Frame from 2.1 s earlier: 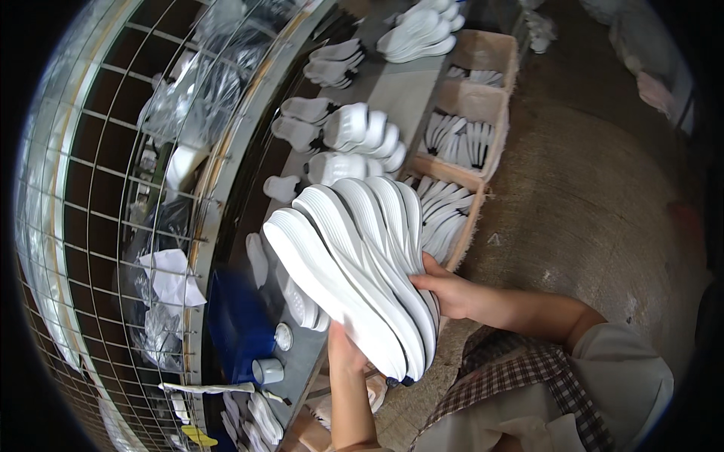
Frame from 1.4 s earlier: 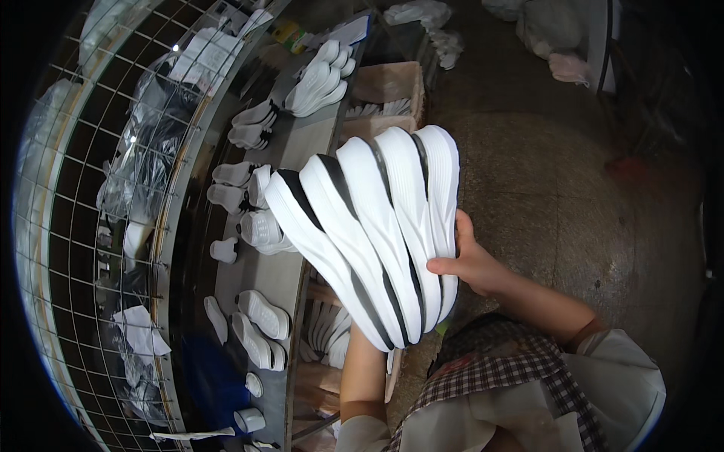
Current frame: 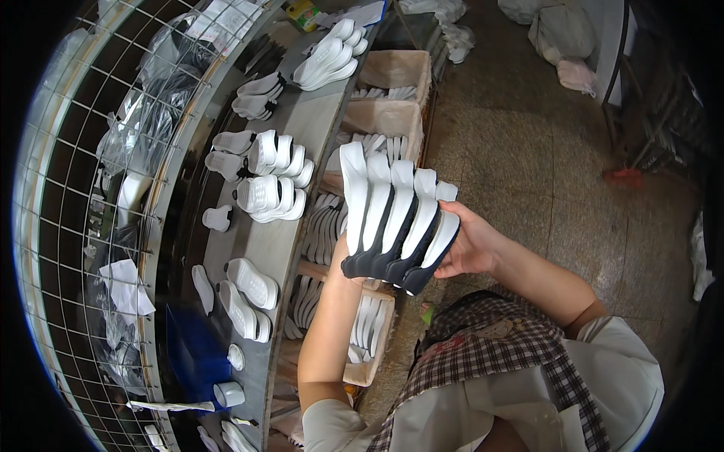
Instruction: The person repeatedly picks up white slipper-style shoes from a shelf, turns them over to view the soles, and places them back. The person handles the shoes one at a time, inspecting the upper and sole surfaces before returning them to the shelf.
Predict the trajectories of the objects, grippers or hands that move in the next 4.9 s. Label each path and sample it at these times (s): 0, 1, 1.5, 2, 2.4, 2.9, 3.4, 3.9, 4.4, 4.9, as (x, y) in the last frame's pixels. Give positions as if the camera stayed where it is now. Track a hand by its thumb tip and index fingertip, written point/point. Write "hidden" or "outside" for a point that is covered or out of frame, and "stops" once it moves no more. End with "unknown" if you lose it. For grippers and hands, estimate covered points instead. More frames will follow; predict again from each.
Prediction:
stack of five white shoe soles with black tread: (394, 220) (400, 220) (400, 222) (392, 208) (392, 197) (391, 193) (392, 191) (387, 199) (406, 224) (411, 252)
left hand: (371, 213)/(387, 200) (353, 204)/(385, 196) (350, 207)/(382, 197) unknown
right hand: (440, 201)/(416, 223) (447, 200)/(419, 221) (449, 200)/(419, 222) (451, 224)/(452, 187) (458, 243)/(459, 185) (458, 252)/(462, 183) (455, 251)/(458, 179) (459, 240)/(452, 175) (454, 227)/(447, 163) (455, 205)/(431, 168)

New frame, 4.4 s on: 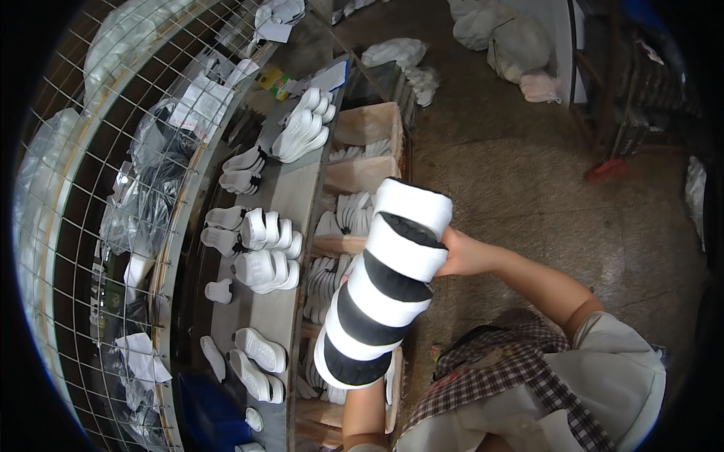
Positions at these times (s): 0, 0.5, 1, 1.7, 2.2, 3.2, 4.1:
stack of five white shoe soles with black tread: (382, 282) (388, 306) (383, 302) (379, 303) (375, 304) (378, 309) (366, 321)
right hand: (425, 277)/(411, 221) (421, 259)/(392, 232) (427, 250)/(405, 248) (434, 274)/(406, 250) (438, 284)/(402, 254) (448, 307)/(410, 269) (424, 337)/(393, 275)

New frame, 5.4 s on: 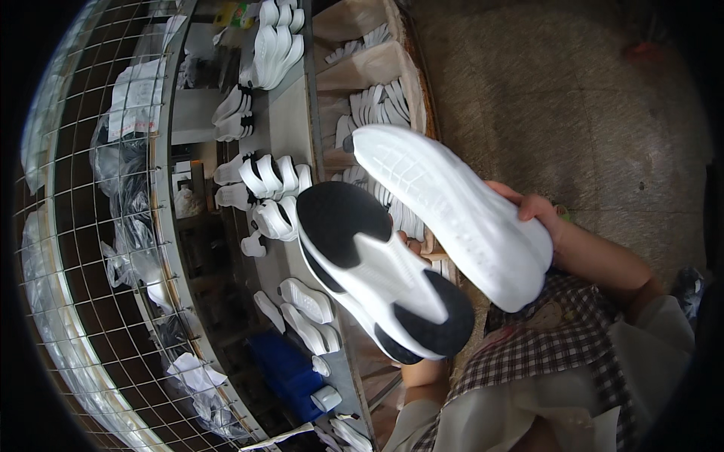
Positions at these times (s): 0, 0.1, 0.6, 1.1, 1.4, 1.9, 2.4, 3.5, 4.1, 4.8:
stack of five white shoe soles with black tread: (416, 249) (428, 245) (422, 235) (426, 253) (417, 249) (424, 245) (481, 240) (325, 192) (340, 189) (344, 211)
left hand: (372, 262)/(393, 219) (373, 259)/(396, 216) (367, 256)/(391, 214) (380, 249)/(397, 215) (382, 248)/(394, 215) (405, 239)/(414, 217) (440, 250)/(420, 214) (328, 219)/(312, 219) (338, 204)/(325, 204) (427, 294)/(423, 275)
right hand: (519, 223)/(463, 191) (505, 231)/(461, 191) (533, 200)/(474, 187) (517, 207)/(470, 199) (528, 200)/(480, 189) (509, 216)/(473, 199) (505, 224)/(496, 233) (556, 238)/(557, 237) (532, 254)/(534, 254) (548, 207)/(549, 205)

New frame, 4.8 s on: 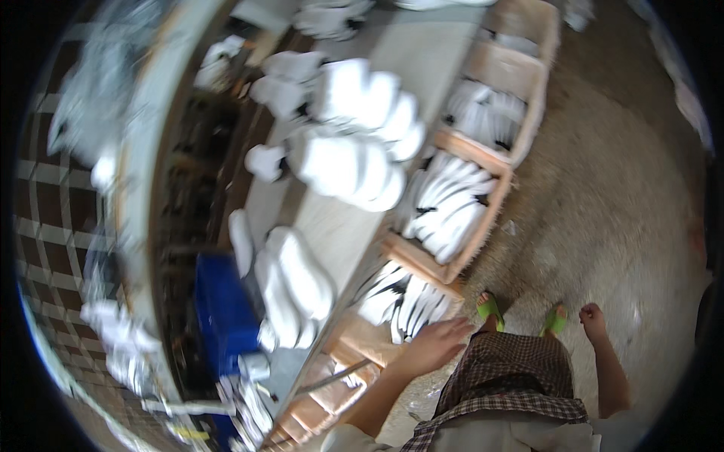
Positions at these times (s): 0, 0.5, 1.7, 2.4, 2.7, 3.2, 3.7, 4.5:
white shoe sole with black tread: (240, 241) (239, 253) (252, 160) (473, 297) (519, 304) (532, 296) (529, 287) (524, 287)
white shoe sole with black tread: (267, 162) (267, 162) (250, 163) (570, 335) (606, 348) (586, 333) (625, 343) (629, 342)
left hand: (460, 348)/(467, 325) (231, 280)/(223, 286) (252, 173)/(257, 169) (487, 398)/(473, 331) (543, 313)/(536, 274) (540, 301)/(556, 293) (550, 303)/(564, 276) (567, 308)/(582, 277)
right hand: (581, 313)/(582, 312) (552, 302)/(554, 296) (538, 330)/(541, 327) (568, 315)/(528, 266) (619, 300)/(568, 296) (611, 285)/(564, 294) (627, 332)/(597, 291) (623, 371)/(612, 293)

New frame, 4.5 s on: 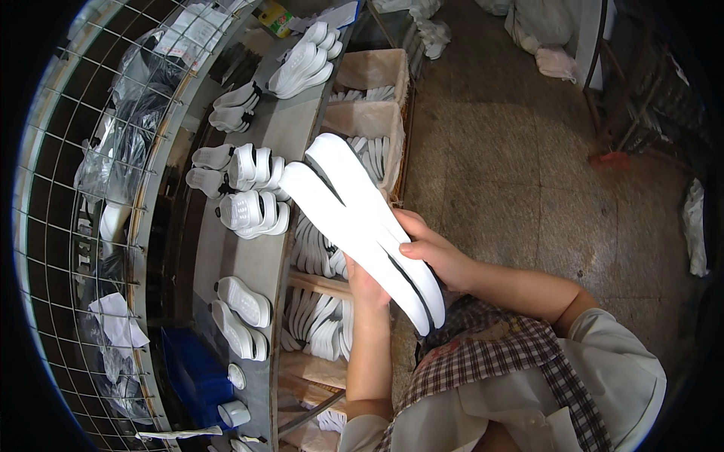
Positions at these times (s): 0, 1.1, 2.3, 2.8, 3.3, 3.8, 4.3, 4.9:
white shoe sole with black tread: (356, 245) (365, 264) (351, 262) (350, 271) (324, 271) (336, 270) (327, 266) (288, 298)
white shoe sole with black tread: (376, 224) (391, 213) (360, 233) (356, 243) (328, 242) (334, 262) (350, 217) (338, 205)
left hand: (367, 238)/(373, 219) (334, 242)/(329, 222) (366, 249)/(332, 230) (369, 254)/(337, 237) (351, 249)/(356, 235) (334, 252)/(349, 233) (330, 251)/(343, 234) (277, 296)/(293, 274)
right hand: (401, 246)/(381, 214) (412, 268)/(384, 212) (411, 274)/(388, 240) (418, 284)/(398, 254) (401, 295)/(383, 268) (415, 283)/(398, 251) (426, 279)/(404, 227) (417, 207)/(376, 212)

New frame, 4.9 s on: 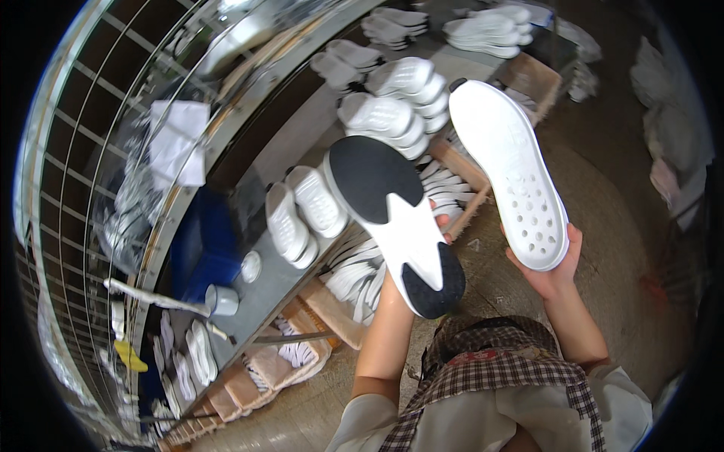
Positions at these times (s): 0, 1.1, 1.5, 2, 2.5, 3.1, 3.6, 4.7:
white shoe sole with black tread: (396, 224) (277, 221) (281, 209) stops
white shoe sole with black tread: (509, 172) (311, 186) (340, 171) stops
stack of three white shoe soles with black tread: (336, 71) (336, 71) (336, 71) (336, 71) (326, 77) (460, 49) (582, 70) (579, 105)
left hand: (397, 216)/(424, 205) (267, 213)/(260, 200) (350, 137)/(340, 120) (329, 87)/(314, 93) (312, 98)/(322, 102) (448, 100)/(439, 110) (561, 70)/(547, 69) (561, 97)/(571, 105)
right hand: (568, 219)/(529, 199) (330, 196)/(339, 203) (458, 207)/(457, 220) (533, 205)/(533, 210) (525, 169)/(526, 171) (522, 69)/(502, 71) (602, 88)/(583, 83) (599, 93)/(576, 112)

